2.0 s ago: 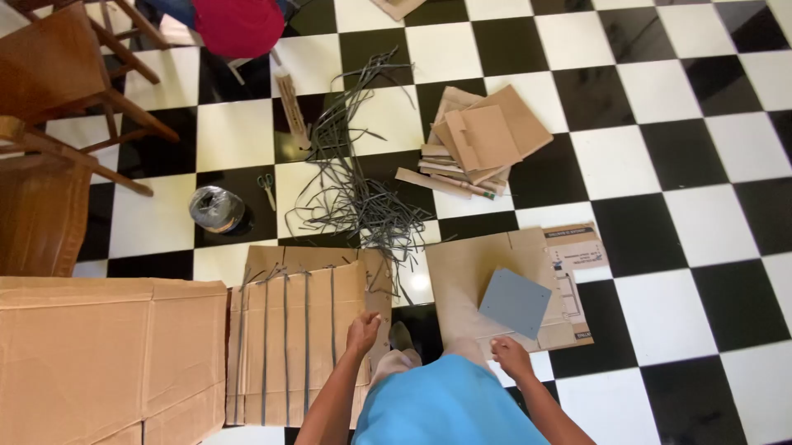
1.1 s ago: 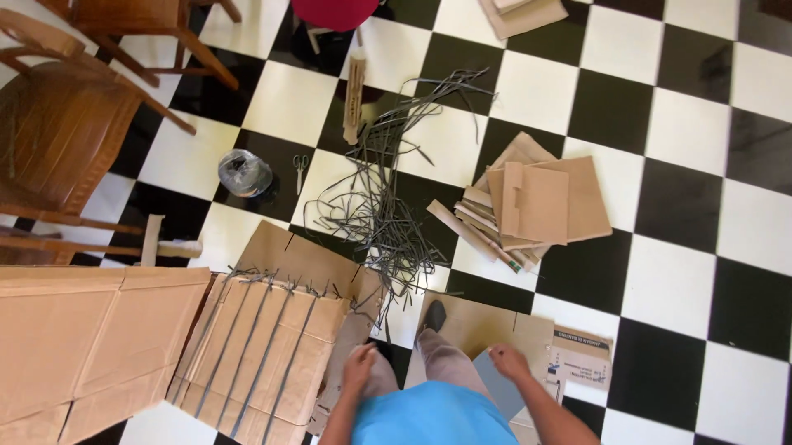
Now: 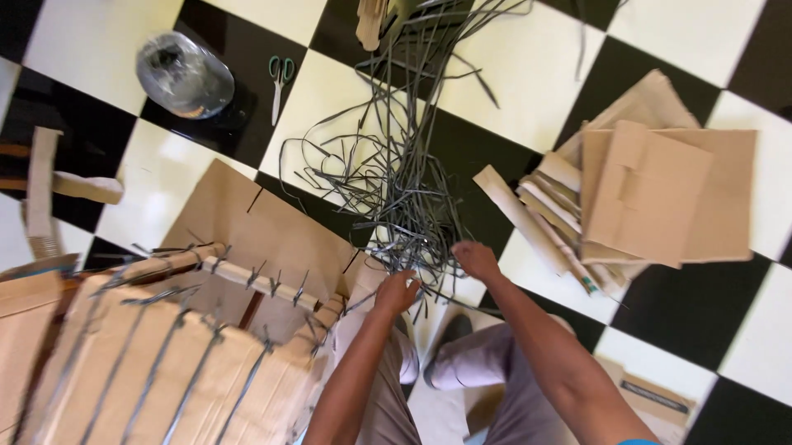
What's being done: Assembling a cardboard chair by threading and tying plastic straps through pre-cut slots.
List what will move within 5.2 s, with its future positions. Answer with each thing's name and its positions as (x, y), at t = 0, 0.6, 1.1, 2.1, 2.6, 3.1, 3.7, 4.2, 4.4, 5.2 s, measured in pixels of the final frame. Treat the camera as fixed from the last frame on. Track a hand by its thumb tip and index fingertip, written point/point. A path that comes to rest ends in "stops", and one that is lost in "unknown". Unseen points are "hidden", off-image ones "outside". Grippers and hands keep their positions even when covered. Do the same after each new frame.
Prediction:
bundle of long dark plastic straps: (424, 93) (424, 93) (445, 90) (462, 118) (460, 135) (460, 149) (472, 144) (513, 121) (533, 118) hidden
left hand: (417, 283)/(415, 275) (425, 212)/(421, 198) (431, 207)/(427, 191) (432, 203)/(429, 190) (449, 201)/(443, 191) (449, 165)/(426, 140) (452, 162)/(446, 157) (494, 213)/(478, 205) (491, 245)/(500, 245) outside
right hand: (453, 250)/(454, 251) (420, 150)/(441, 150) (448, 148)/(445, 149) (475, 191)/(465, 197) (437, 216)/(431, 210) (462, 217)/(451, 220) (481, 236)/(468, 238) (485, 240)/(473, 239) (498, 278)/(487, 268) outside

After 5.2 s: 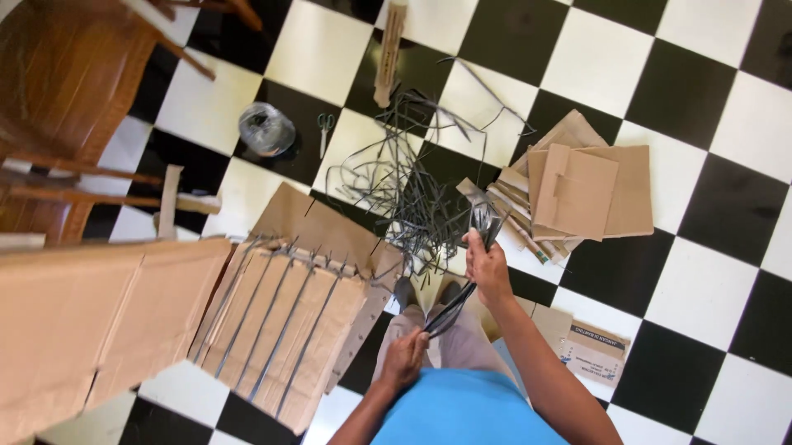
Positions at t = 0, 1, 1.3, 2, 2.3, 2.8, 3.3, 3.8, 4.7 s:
bundle of long dark plastic straps: (474, 272) (458, 416) (434, 395) (337, 404) (271, 386) (254, 370) (231, 342) (238, 322) (225, 314)
left hand: (424, 335)/(426, 348) outside outside outside outside outside outside (155, 438)/(164, 436) (117, 444)/(138, 435)
right hand: (473, 233)/(464, 244) outside (408, 412)/(397, 414) outside/(256, 439) (219, 425)/(236, 421) outside outside outside outside

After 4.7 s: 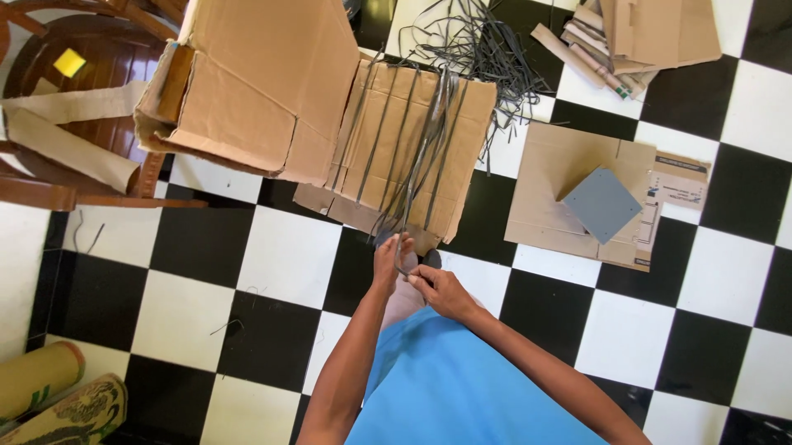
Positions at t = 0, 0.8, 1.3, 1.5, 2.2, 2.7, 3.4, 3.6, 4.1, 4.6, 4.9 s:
single dark plastic strap: (403, 257) (403, 258) (363, 265) (344, 247) (333, 193) (196, 29) outside outside outside (283, 9) (272, 58)
left hand: (396, 235)/(405, 234) (390, 284)/(395, 283) (330, 274)/(333, 256) (335, 259)/(335, 229) (276, 223)/(284, 220) (94, 23)/(110, 36) outside outside outside (217, 39)/(237, 43) (200, 86)/(220, 95)
right hand: (411, 278)/(410, 286) (409, 213)/(404, 206) (376, 215)/(373, 204) (355, 259)/(349, 254) (399, 174)/(391, 182) (275, 62)/(279, 72) outside outside outside (271, 65)/(266, 52) (256, 118)/(247, 110)

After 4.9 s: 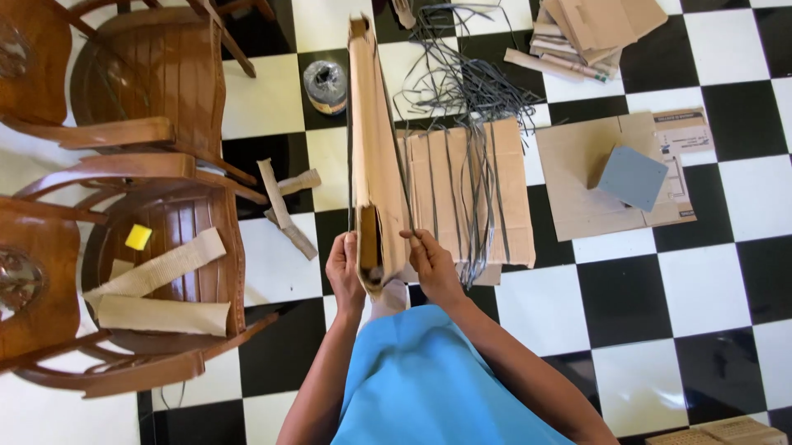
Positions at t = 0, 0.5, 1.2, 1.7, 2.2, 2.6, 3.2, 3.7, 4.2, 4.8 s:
single dark plastic strap: (403, 185) (404, 215) (399, 225) (393, 245) (392, 271) (391, 279) (386, 298) stops
left hand: (350, 234)/(364, 234) (377, 261)/(380, 248) (373, 282)/(371, 271) (380, 282)/(362, 289) (388, 276)/(374, 291) (385, 293)/(380, 312) (397, 303)/(399, 310) (390, 304)/(393, 309) (391, 306)/(393, 304) (379, 302)/(384, 310)
right hand: (413, 239)/(398, 236) (395, 277)/(395, 252) (386, 269)/(394, 264) (393, 281)/(392, 271) (395, 301)/(388, 289) (388, 323)/(386, 326) (399, 338)/(402, 334) (373, 297)/(377, 285) (386, 289)/(381, 292) (394, 301)/(384, 292)

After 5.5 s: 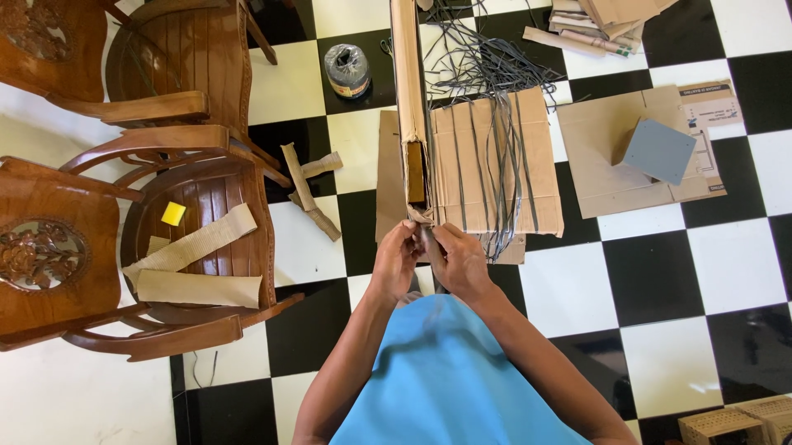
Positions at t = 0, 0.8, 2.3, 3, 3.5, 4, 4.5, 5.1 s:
left hand: (415, 223)/(418, 230) (420, 254)/(410, 260) (343, 163)/(353, 187) (338, 164)/(348, 184) (376, 238)/(379, 250) (421, 229)/(419, 236) (414, 224)/(410, 222) (425, 241)/(435, 242)
right hand: (425, 235)/(429, 248) (423, 241)/(429, 254) (443, 238)/(436, 235) (447, 250)/(437, 240) (442, 250)/(435, 242) (444, 245)/(439, 243) (450, 243)/(448, 241) (436, 253)/(434, 253)

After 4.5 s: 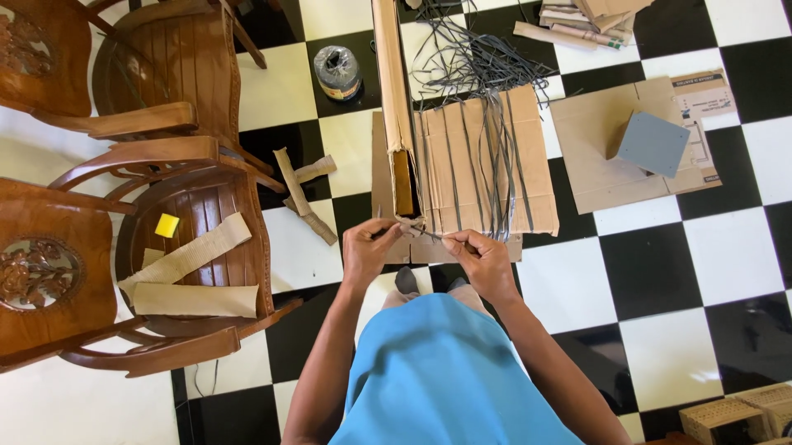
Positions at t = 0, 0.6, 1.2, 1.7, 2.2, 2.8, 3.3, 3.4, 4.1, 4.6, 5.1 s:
left hand: (406, 226)/(403, 224) (418, 243)/(428, 243) (423, 249)/(430, 242) (403, 246)/(406, 239) (413, 253)/(411, 245) (372, 228)/(382, 216) (410, 225)/(411, 226) (412, 226)/(410, 225) (408, 234)/(407, 226) (402, 230)/(402, 229) (394, 209)/(394, 212)
right hand: (443, 244)/(441, 242) (430, 254)/(427, 254) (418, 241)/(417, 238) (416, 229)/(412, 233) (421, 240)/(407, 232) (417, 233)/(416, 236) (419, 232)/(417, 236) (421, 233)/(421, 229) (415, 240)/(410, 236) (416, 240)/(409, 236) (434, 242)/(427, 234)

